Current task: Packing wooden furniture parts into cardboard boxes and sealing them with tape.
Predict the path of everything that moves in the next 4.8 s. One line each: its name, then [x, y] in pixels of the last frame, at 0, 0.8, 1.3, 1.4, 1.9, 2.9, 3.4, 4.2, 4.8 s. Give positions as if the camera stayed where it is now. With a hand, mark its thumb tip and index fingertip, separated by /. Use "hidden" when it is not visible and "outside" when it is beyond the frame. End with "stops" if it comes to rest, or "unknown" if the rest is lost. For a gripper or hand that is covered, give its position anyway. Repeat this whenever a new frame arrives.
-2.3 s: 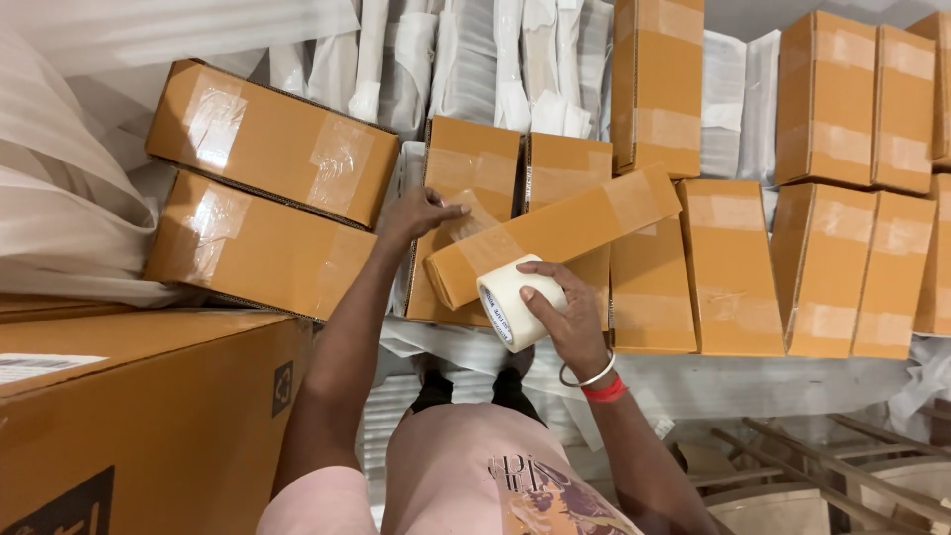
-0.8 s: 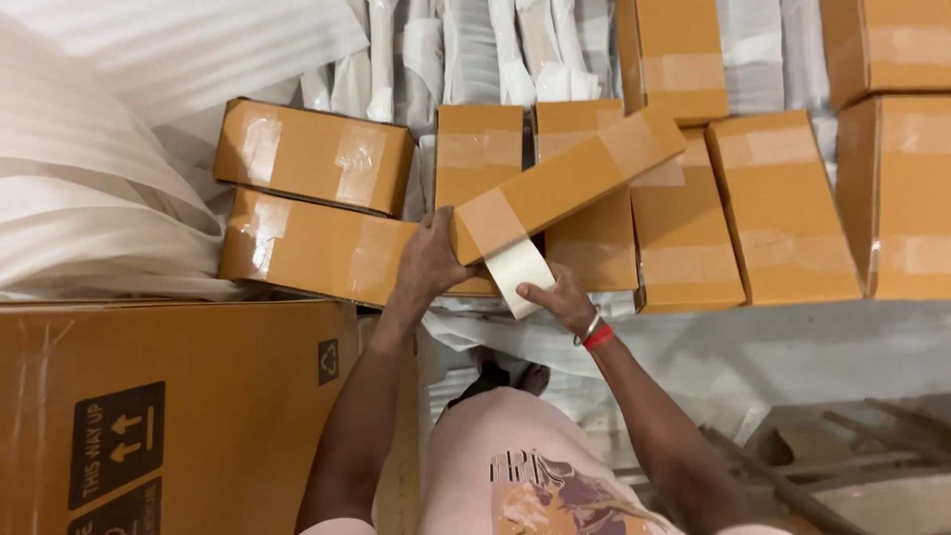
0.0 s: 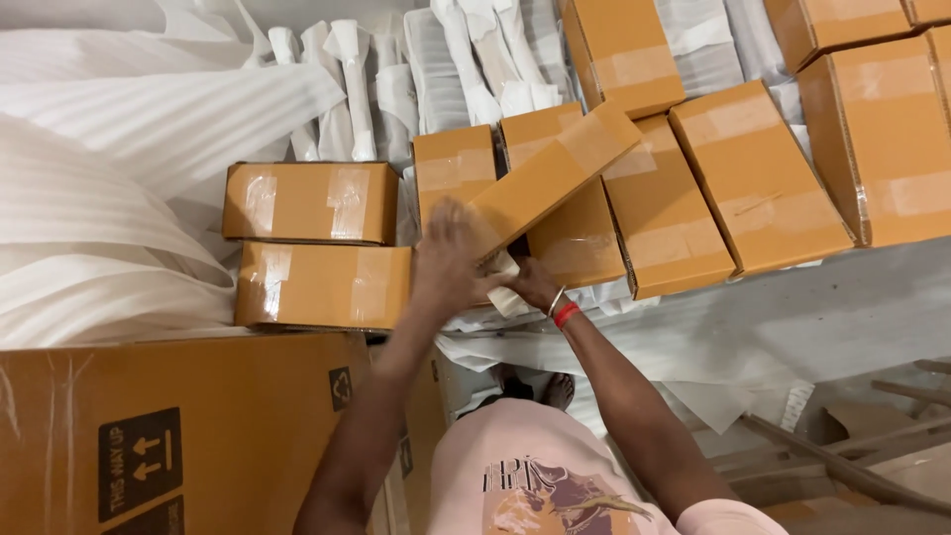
roll of clear tape: [505, 285] [519, 314] [539, 325] [526, 309] [468, 259] [645, 350] [806, 303] [880, 328] [896, 178]
narrow brown cardboard box: [542, 186] [518, 163] [518, 163] [521, 154] [516, 146] [546, 203] outside outside outside
left hand: [510, 277]/[469, 215] [511, 268]/[507, 271] [513, 256]/[528, 232] [505, 213]/[499, 182] [479, 158]/[461, 173] [483, 232]/[496, 235] [753, 96]/[744, 93] outside/[746, 9] [905, 127]/[887, 126]
right hand: [490, 274]/[513, 283] [515, 290]/[516, 290] [536, 309]/[529, 300] [534, 297]/[533, 282] [490, 239]/[483, 239] [646, 334]/[630, 321] [806, 293]/[780, 282] [904, 309]/[878, 306] [897, 170]/[873, 158]

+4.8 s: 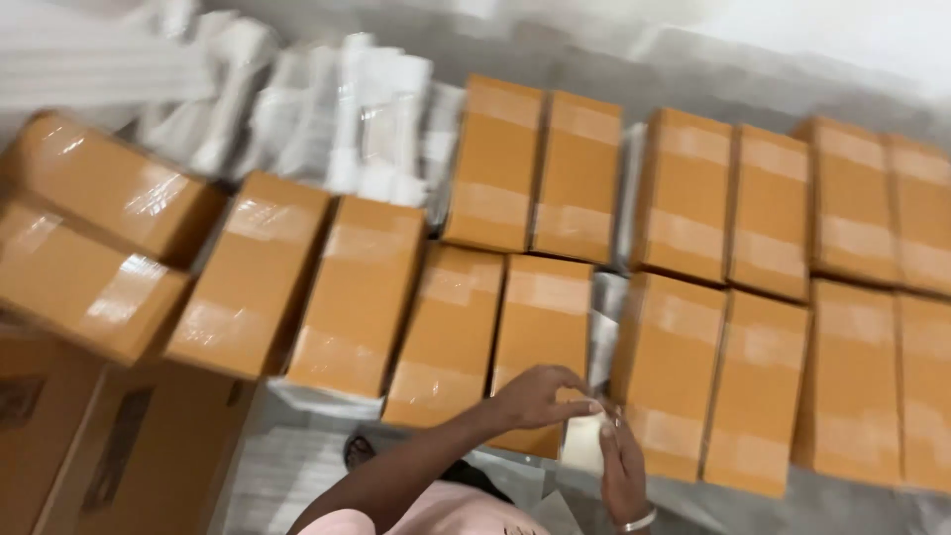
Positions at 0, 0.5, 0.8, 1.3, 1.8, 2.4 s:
roll of clear tape: [585, 441] [323, 447] [183, 516] outside outside hidden
left hand: [591, 403]/[588, 394] [281, 463]/[279, 455] [178, 523]/[192, 493] outside outside outside
right hand: [600, 432]/[595, 410] [341, 471]/[358, 384] outside/[169, 501] outside outside outside

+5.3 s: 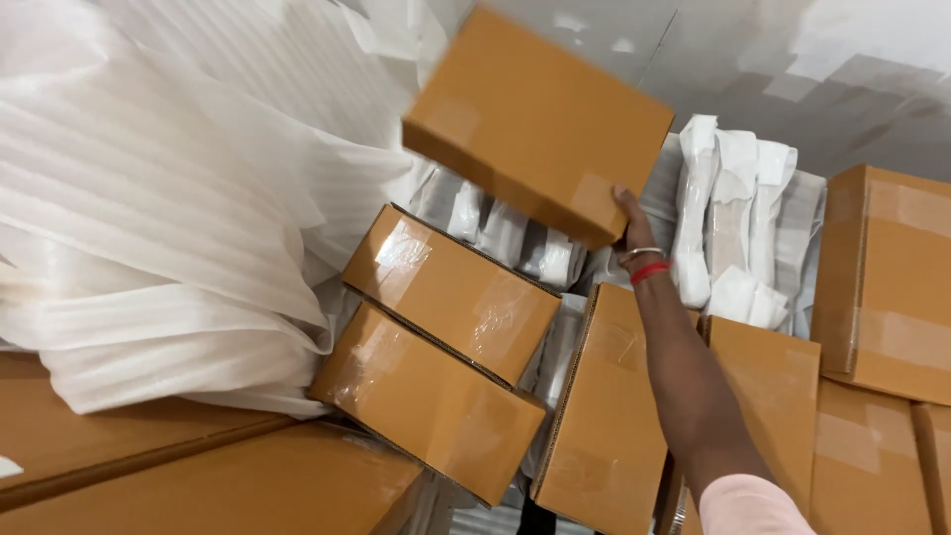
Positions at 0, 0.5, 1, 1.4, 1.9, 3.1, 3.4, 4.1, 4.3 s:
roll of clear tape: hidden hidden hidden [401, 517] outside outside outside [403, 530] [396, 527]
narrow brown cardboard box: [538, 126] [559, 118] [552, 135] [563, 176] [594, 313] [845, 357] outside [550, 361] [558, 364]
right hand: [621, 187]/[610, 184] [619, 189]/[613, 189] [639, 204]/[627, 199] [708, 271]/[690, 227] [743, 368]/[730, 364] outside outside [641, 372]/[638, 349] [662, 361]/[660, 337]

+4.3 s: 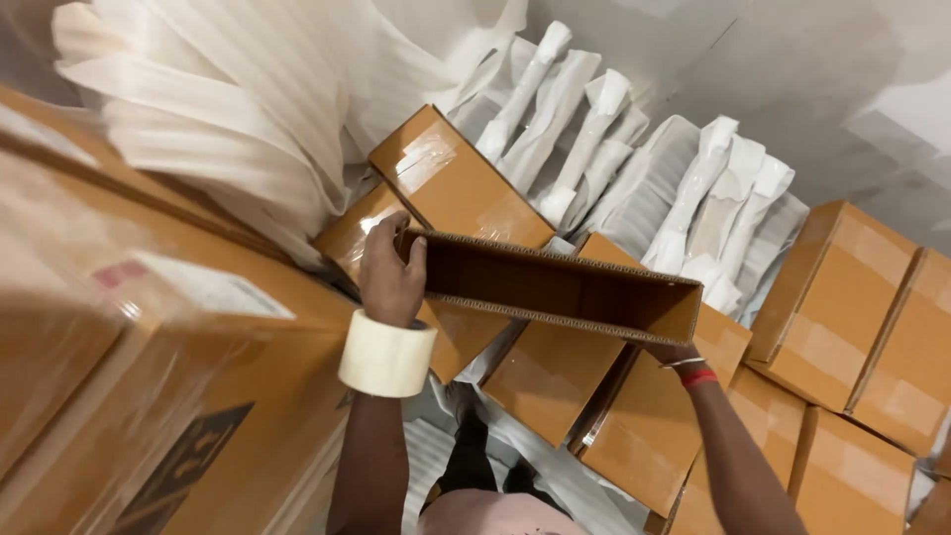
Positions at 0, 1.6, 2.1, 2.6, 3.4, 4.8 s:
roll of clear tape: [386, 354] hidden hidden hidden [392, 383] [432, 456]
narrow brown cardboard box: [550, 293] hidden hidden [552, 396] [587, 400] [639, 434]
foam-wrapped wooden furniture part: [548, 119] [559, 106] [613, 91] [779, 273] [580, 376] [541, 388]
right hand: [631, 336]/[636, 315] [541, 139]/[563, 137] [625, 122]/[615, 119] [777, 303]/[725, 240] [675, 466]/[665, 407] [600, 436]/[575, 410]

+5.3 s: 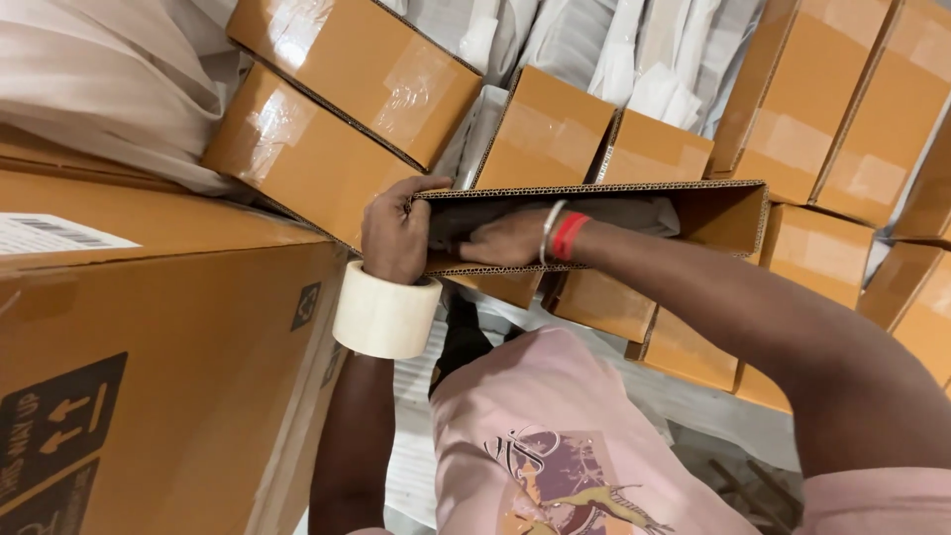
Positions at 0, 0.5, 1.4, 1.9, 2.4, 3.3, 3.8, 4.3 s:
roll of clear tape: [386, 311] [412, 386] [396, 330] [401, 298] [413, 285] [419, 295] [417, 286] [431, 307]
narrow brown cardboard box: [591, 230] [595, 224] [588, 228] [572, 223] [577, 206] [564, 184] [567, 189] [567, 195]
foam-wrapped wooden furniture part: [594, 220] [523, 214] [523, 214] [523, 214] hidden hidden hidden hidden
left hand: [418, 201]/[441, 178] [445, 252]/[407, 230] [533, 277]/[477, 228] [531, 261]/[463, 243] [517, 227]/[519, 208] [510, 247]/[527, 191] [516, 251]/[524, 195] [520, 254]/[532, 232]
right hand: [459, 249]/[485, 260] [504, 255]/[529, 194] [706, 249]/[748, 235] [666, 276]/[653, 250] [671, 217]/[727, 201] [671, 165]/[680, 136] [586, 220]/[635, 99] [587, 232]/[599, 183]

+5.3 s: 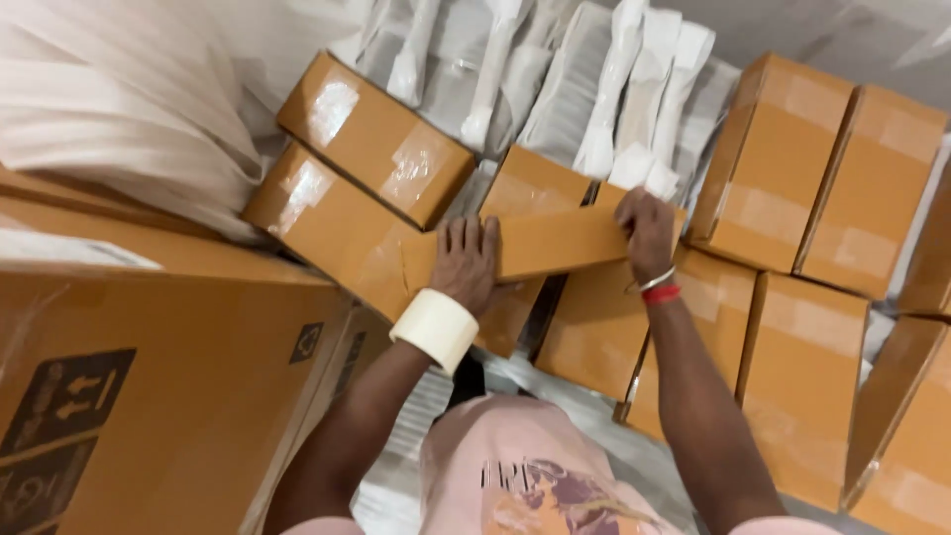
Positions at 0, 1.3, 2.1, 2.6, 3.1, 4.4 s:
roll of clear tape: [434, 330] [618, 188] [660, 275] [644, 257] [642, 266] [637, 300]
narrow brown cardboard box: [542, 245] [538, 249] [538, 249] [538, 249] [538, 249] [505, 264]
left hand: [523, 283]/[489, 216] [598, 155]/[594, 153] [605, 148]/[597, 157] [605, 195]/[580, 183] [615, 215]/[609, 195] [579, 291]/[568, 222]
right hand: [651, 181]/[636, 216] [597, 225]/[647, 190] [656, 282]/[667, 251] [643, 250]/[657, 227] [644, 259]/[660, 233] [634, 292]/[633, 274]

